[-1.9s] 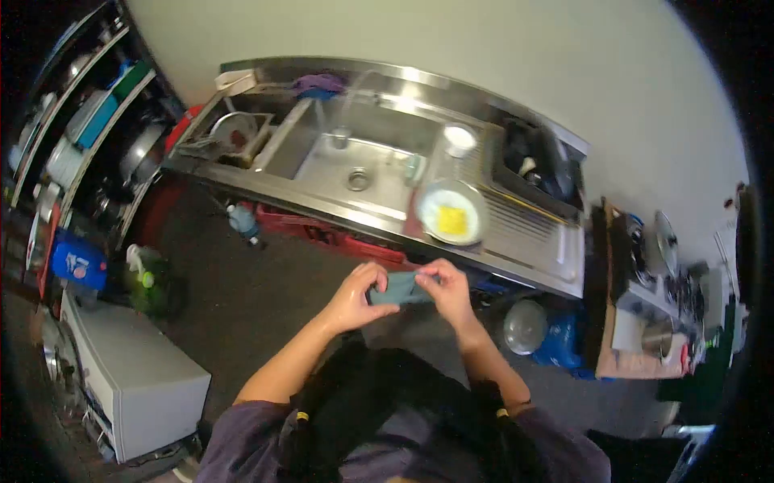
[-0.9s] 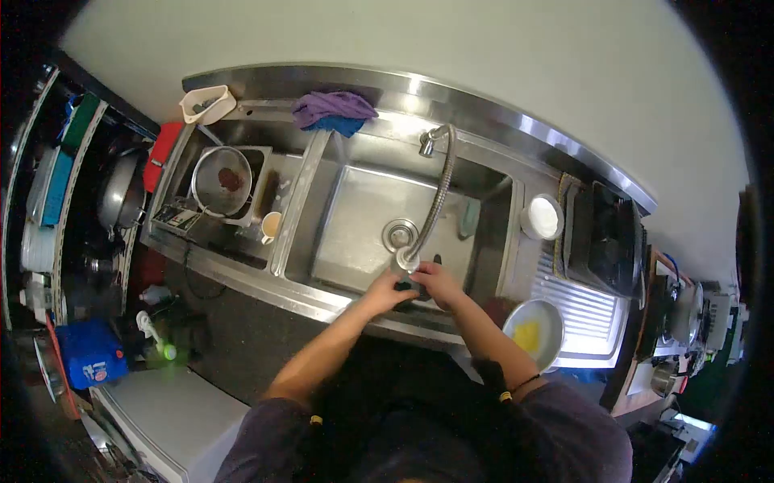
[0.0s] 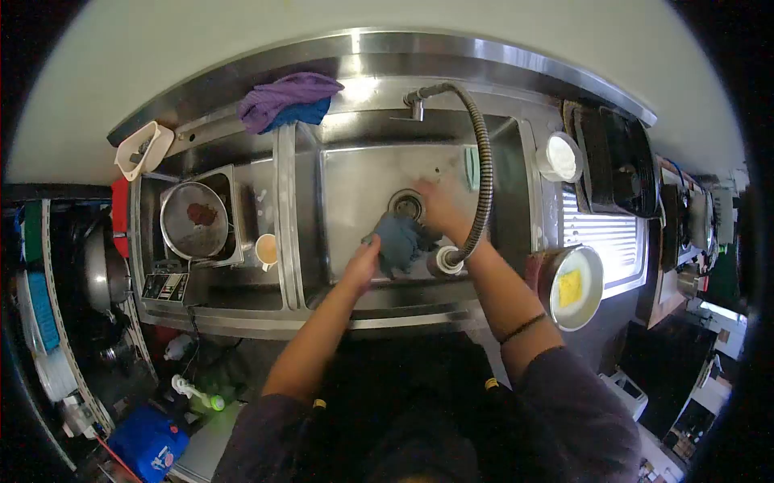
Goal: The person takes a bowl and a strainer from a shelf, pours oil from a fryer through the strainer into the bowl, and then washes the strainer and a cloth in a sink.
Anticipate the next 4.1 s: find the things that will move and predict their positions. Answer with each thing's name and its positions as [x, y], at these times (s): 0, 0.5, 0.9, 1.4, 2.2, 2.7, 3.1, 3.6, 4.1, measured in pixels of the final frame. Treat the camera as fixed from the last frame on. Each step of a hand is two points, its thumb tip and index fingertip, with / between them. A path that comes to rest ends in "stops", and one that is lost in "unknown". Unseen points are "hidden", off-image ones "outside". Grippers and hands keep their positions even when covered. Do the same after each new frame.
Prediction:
dark teal cloth: [398, 239] [395, 250] [431, 235] [412, 248] [402, 246] [399, 243] [411, 244] [399, 244] [401, 253]
left hand: [377, 236]/[385, 240] [381, 231]/[396, 239] [436, 235]/[433, 240] [400, 252]/[402, 243] [392, 222]/[410, 230] [408, 232]/[418, 237] [419, 249]/[415, 253] [362, 260]/[364, 251] [354, 231]/[345, 212]
right hand: [415, 214]/[407, 182] [374, 264]/[386, 250] [440, 230]/[447, 226] [428, 259]/[432, 248] [426, 256]/[426, 235] [388, 250]/[402, 243] [428, 225]/[430, 229] [459, 247]/[463, 235] [466, 230]/[466, 215]

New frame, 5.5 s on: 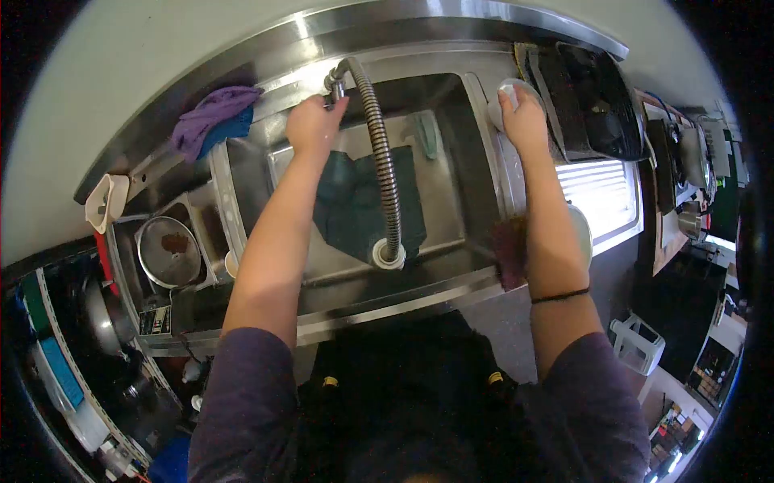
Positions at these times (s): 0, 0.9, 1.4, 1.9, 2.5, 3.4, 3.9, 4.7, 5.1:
dark teal cloth: [366, 203] [358, 206] [355, 210] [358, 213] [366, 199] [332, 214] [327, 215] [314, 232] [329, 218]
left hand: [346, 102]/[324, 113] [325, 227]/[327, 213] [316, 239]/[318, 229] [319, 244]/[309, 242] [378, 209]/[383, 184] [320, 256]/[300, 227] [293, 218]/[305, 211] [315, 213]/[329, 213] [330, 210]/[325, 203]
right hand: [502, 96]/[514, 89] [498, 101]/[503, 99] [506, 112]/[509, 102] [511, 122]/[518, 106] [535, 93]/[527, 98] [344, 226]/[336, 221] [352, 220]/[348, 199] [293, 232]/[304, 234] [339, 216]/[336, 202]

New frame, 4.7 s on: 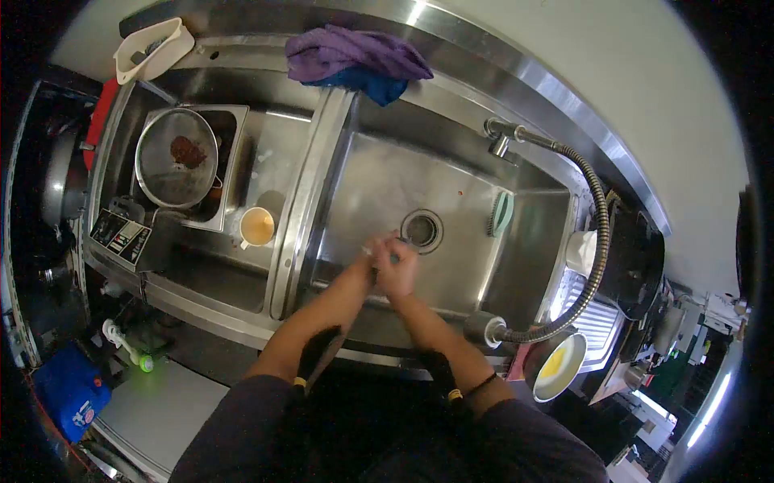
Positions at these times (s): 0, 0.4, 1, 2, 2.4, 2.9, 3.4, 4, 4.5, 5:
dark teal cloth: [394, 251] [406, 243] [399, 257] [425, 259] [478, 217] [408, 233] stops
left hand: [389, 227]/[397, 233] [404, 233]/[401, 222] [390, 229]/[399, 234] [409, 264]/[422, 240] [427, 206]/[430, 189] [357, 267]/[348, 251] [356, 242]/[344, 225] [352, 240]/[347, 228] stops
right hand: [378, 241]/[383, 247] [410, 243]/[416, 229] [360, 262]/[374, 256] [442, 268]/[441, 248] [514, 245]/[521, 240] [580, 273]/[582, 267] [591, 251]/[595, 244] [603, 255]/[604, 250] [592, 248]/[596, 243] [605, 246]/[605, 247]

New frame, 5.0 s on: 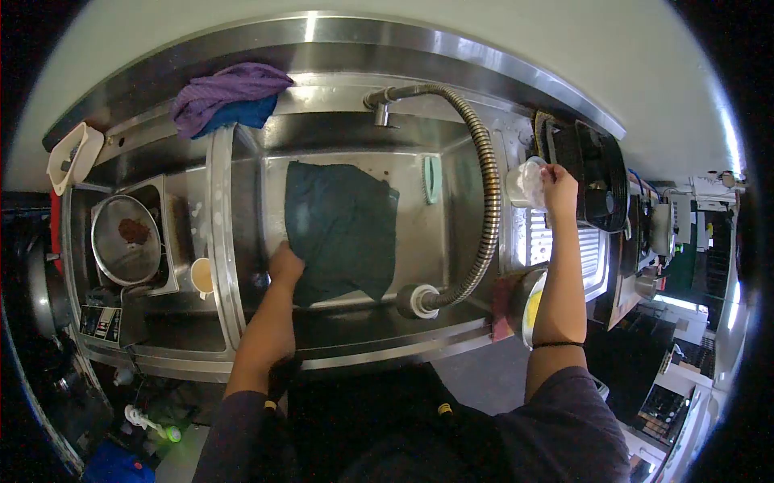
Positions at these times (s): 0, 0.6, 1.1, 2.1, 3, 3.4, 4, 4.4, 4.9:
left hand: [298, 258]/[289, 247] [299, 257]/[289, 248] [299, 258]/[289, 247] [302, 256]/[292, 246] [303, 253]/[294, 247] [304, 254]/[293, 247] [303, 253]/[295, 246] [300, 254]/[295, 247] [294, 240]/[294, 243]
right hand: [544, 169]/[546, 170] [533, 180]/[537, 174] [529, 187]/[537, 178] [548, 180]/[552, 175] [537, 194]/[542, 183] [529, 191]/[531, 182] [534, 190]/[535, 178] [544, 185]/[545, 180] [366, 244]/[364, 240]

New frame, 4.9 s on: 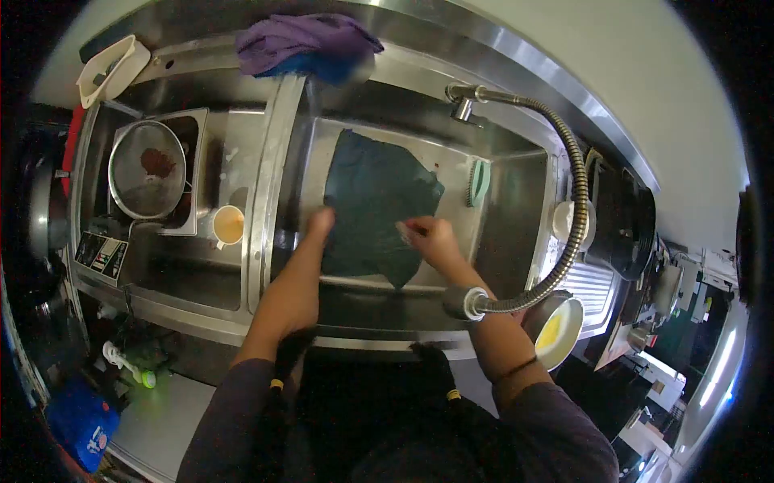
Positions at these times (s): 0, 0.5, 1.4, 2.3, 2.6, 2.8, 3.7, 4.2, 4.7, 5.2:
dark teal cloth: [377, 205] [384, 207] [353, 230] [391, 221] [383, 198] [379, 228] [400, 255] [422, 167] [373, 209] [372, 212]
mint green scrub brush: [479, 182] [479, 182] [479, 182] [479, 182] [479, 182] [479, 182] [479, 182] [479, 182] [479, 182] [471, 167]
left hand: [329, 207]/[326, 209] [378, 212]/[379, 217] [359, 206]/[371, 211] [385, 215]/[387, 213] [368, 181]/[383, 183] [369, 202]/[379, 206] [389, 270]/[389, 256] [368, 198]/[363, 184] [337, 267]/[325, 262] [336, 253]/[323, 259]
right hand: [412, 228]/[411, 224] [392, 227]/[395, 204] [343, 224]/[354, 213] [388, 231]/[386, 207] [391, 222]/[403, 205] [354, 247]/[370, 228] [419, 257]/[415, 241] [477, 190]/[481, 180] [475, 193]/[497, 180] [459, 176]/[481, 163]

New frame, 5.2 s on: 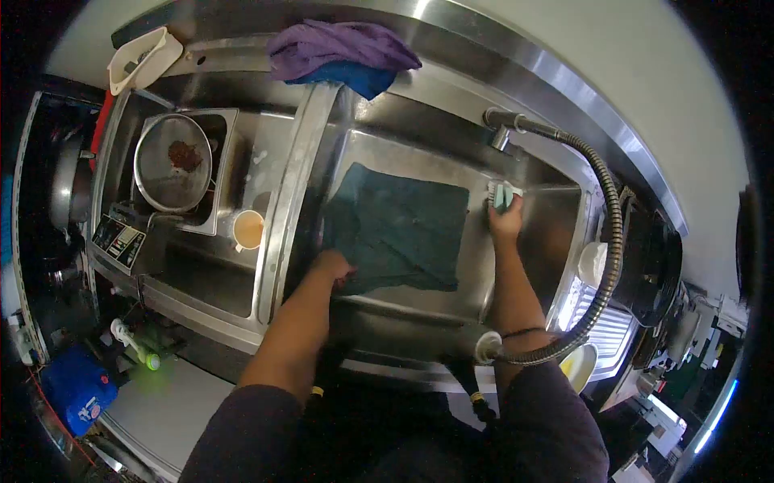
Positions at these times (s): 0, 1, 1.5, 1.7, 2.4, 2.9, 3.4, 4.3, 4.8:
dark teal cloth: [397, 232] [403, 235] [397, 232] [398, 233] [403, 221] [393, 235] [402, 218] [399, 223] [408, 219]
mint green scrub brush: [502, 197] [449, 193] [411, 209] [412, 197] [364, 224] [381, 162] [347, 213] [425, 196] [480, 197]
right hand: [488, 205]/[513, 194] [441, 209]/[443, 185] [402, 234]/[401, 215] [401, 234]/[389, 215] [380, 228]/[366, 209] [379, 191]/[374, 178] [366, 215]/[360, 196] [411, 220]/[418, 207] [469, 216]/[466, 198]

